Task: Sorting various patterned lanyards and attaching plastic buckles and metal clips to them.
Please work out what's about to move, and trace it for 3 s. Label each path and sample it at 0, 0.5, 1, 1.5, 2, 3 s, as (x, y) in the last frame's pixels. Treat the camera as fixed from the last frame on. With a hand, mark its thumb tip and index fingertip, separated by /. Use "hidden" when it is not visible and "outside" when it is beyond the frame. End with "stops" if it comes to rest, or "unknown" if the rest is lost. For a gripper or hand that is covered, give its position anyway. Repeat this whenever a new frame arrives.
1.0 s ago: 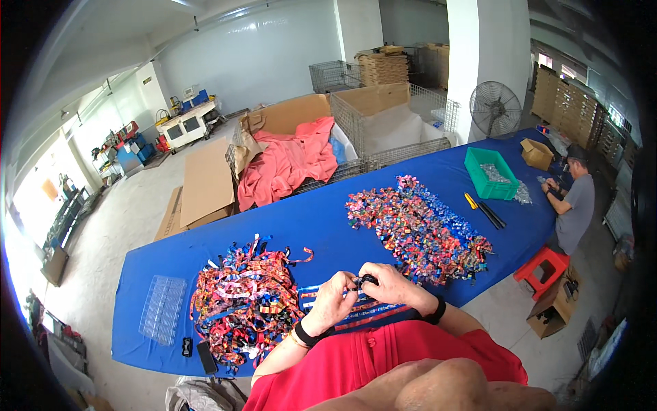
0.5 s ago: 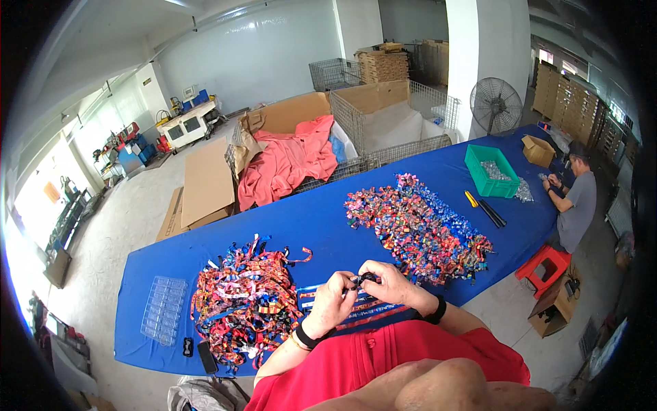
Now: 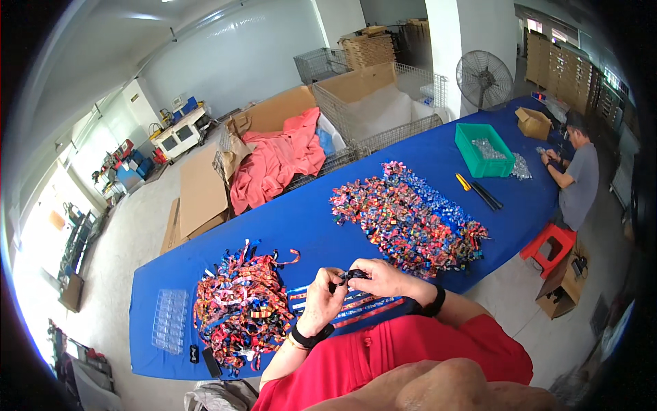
dark lanyard with black buckle: (352, 275) (378, 265) (393, 258) (400, 259) (401, 267) (391, 252)
left hand: (343, 284)/(335, 280) (369, 275)/(364, 271) (384, 265)/(384, 265) (386, 266)/(390, 264) (387, 272)/(394, 270) (388, 259)/(380, 258)
right hand: (352, 283)/(354, 278) (379, 272)/(376, 274) (392, 265)/(386, 267) (401, 245)/(397, 263) (397, 259)/(391, 266) (405, 253)/(397, 245)

